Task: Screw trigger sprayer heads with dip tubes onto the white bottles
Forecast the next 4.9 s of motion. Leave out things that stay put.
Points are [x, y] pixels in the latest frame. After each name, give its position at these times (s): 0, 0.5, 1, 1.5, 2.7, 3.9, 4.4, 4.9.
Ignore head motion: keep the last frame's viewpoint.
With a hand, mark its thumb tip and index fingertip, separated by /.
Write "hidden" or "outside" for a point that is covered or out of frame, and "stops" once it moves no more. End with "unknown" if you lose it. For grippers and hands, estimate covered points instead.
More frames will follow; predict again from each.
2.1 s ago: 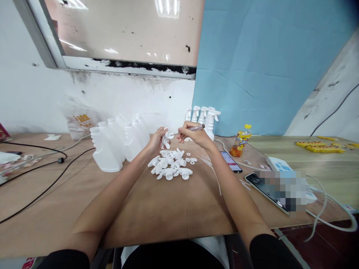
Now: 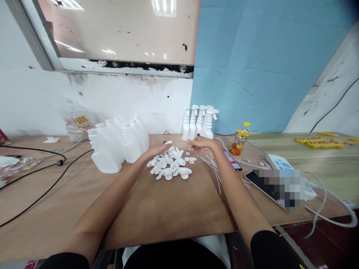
clear-handled screwdriver: [196, 140] [202, 135] [220, 123] [203, 121] [189, 126] [217, 120] hidden hidden
white trigger sprayer head: [168, 145] [177, 154] [177, 155] hidden hidden hidden hidden hidden
white plastic bottle: [207, 132] [207, 132] [212, 141] [180, 163] [165, 165] hidden [130, 158] [130, 156]
white trigger sprayer head: [211, 112] [211, 112] [214, 119] [161, 122] [170, 117] [203, 112] hidden hidden
left hand: [172, 144]/[169, 143] [176, 151]/[176, 150] [177, 146]/[176, 144] [182, 136]/[184, 137] [179, 133]/[176, 137] unknown
right hand: [185, 146]/[192, 148] [199, 126]/[200, 132] [223, 112]/[213, 115] [205, 105]/[192, 120] [175, 126]/[176, 124] [203, 114]/[209, 121] unknown

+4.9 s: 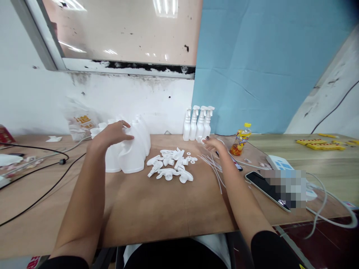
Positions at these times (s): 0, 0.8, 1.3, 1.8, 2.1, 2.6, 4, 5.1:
clear-handled screwdriver: hidden [192, 128] [189, 131] [188, 131] [192, 129] [190, 131] [207, 150] [191, 133]
white trigger sprayer head: hidden [174, 135] [168, 135] [165, 134] [168, 139] [166, 138] [177, 156] hidden
left hand: [134, 139]/[130, 129] [175, 133]/[177, 135] [168, 132]/[170, 133] [166, 125]/[165, 132] [172, 130]/[170, 137] [168, 129]/[168, 138] [180, 165]/[174, 162] [180, 146]/[178, 149]

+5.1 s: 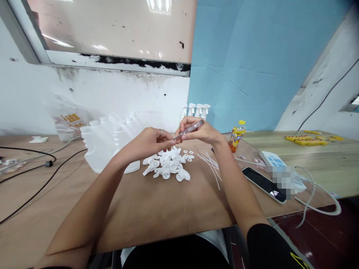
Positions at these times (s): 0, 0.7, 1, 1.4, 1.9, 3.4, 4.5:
clear-handled screwdriver: [188, 130] [191, 139] [191, 142] [191, 140] [190, 125] [186, 116] [182, 123]
white plastic bottle: hidden hidden hidden hidden [183, 129] [159, 157] [143, 180]
white trigger sprayer head: [184, 110] [184, 110] [184, 110] [184, 110] [184, 110] [169, 107] [188, 95]
left hand: [177, 143]/[176, 146] [173, 154]/[169, 159] [171, 158]/[170, 159] [170, 158]/[170, 159] [148, 128]/[147, 129] [172, 134]/[167, 129] [160, 156]/[172, 145]
right hand: [184, 140]/[184, 131] [186, 154]/[183, 140] [187, 154]/[184, 142] [185, 154]/[183, 141] [193, 120]/[193, 118] [169, 114]/[176, 120] [191, 102]/[180, 103]

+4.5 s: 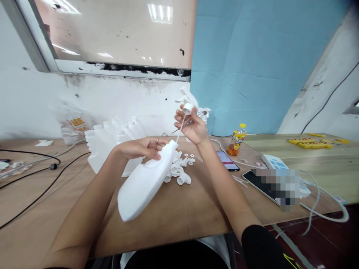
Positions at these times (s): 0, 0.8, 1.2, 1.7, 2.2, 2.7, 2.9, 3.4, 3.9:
clear-handled screwdriver: [183, 126] [212, 127] [208, 127] [204, 128] [184, 135] [187, 127] [186, 124] [185, 126] [187, 129]
white plastic bottle: [145, 183] [98, 167] [97, 165] stops
white trigger sprayer head: [188, 99] [205, 128] [203, 127] [201, 127] [168, 140] [164, 140] [165, 136] [164, 139] [161, 137]
thin white dip tube: [180, 132] [210, 155] hidden hidden hidden hidden hidden hidden hidden
left hand: [161, 159]/[173, 148] [89, 154]/[89, 141] [87, 152]/[88, 140] [125, 128]/[124, 120] [169, 129]/[171, 136] [167, 133]/[166, 135] [165, 129]/[162, 132] [168, 133]/[165, 134] [162, 130]/[163, 133]
right hand: [191, 107]/[180, 108] [203, 127]/[203, 131] unknown

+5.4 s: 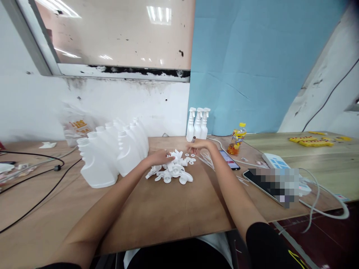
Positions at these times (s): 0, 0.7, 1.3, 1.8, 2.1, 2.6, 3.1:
clear-handled screwdriver: [193, 142] [197, 113] [191, 121] [190, 129] [189, 133] [166, 139] [190, 121]
white plastic bottle: [190, 132] [190, 132] [190, 132] [190, 132] [177, 135] [156, 134] [167, 152]
white trigger sprayer head: [192, 112] [192, 112] [192, 112] [192, 112] [192, 113] [139, 109] [178, 112]
left hand: [175, 158]/[170, 157] [172, 149]/[170, 145] [170, 149]/[169, 146] [172, 152]/[171, 151] [171, 153]/[170, 151] [158, 125]/[152, 122] [179, 142]/[172, 133]
right hand: [184, 145]/[187, 148] [201, 110]/[196, 111] [193, 116]/[194, 116] [194, 130]/[196, 133] [187, 136]/[189, 136] [164, 141]/[166, 138] [176, 117]/[181, 122]

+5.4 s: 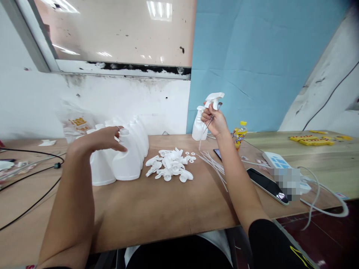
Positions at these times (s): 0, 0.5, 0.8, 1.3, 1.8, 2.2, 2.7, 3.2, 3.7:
clear-handled screwdriver: [212, 116] [213, 117] [215, 119] [212, 120] [208, 128] [205, 133] [200, 129] [183, 134] [187, 130]
white plastic bottle: [127, 159] [126, 162] [126, 163] [126, 162] [125, 161] [127, 167] stops
white trigger sprayer head: [214, 99] [206, 109] [207, 112] [204, 117] [197, 135] [198, 135] [194, 134] [171, 139] [163, 138]
thin white dip tube: [203, 134] [211, 148] [209, 144] [212, 148] [212, 155] hidden hidden hidden hidden
right hand: [207, 102]/[207, 105] [202, 114]/[208, 118] [204, 117]/[210, 120] [203, 117]/[208, 122] [199, 132]/[202, 134] [200, 135]/[203, 137] [193, 133]/[197, 133] [168, 130]/[174, 142] [173, 132]/[174, 135]

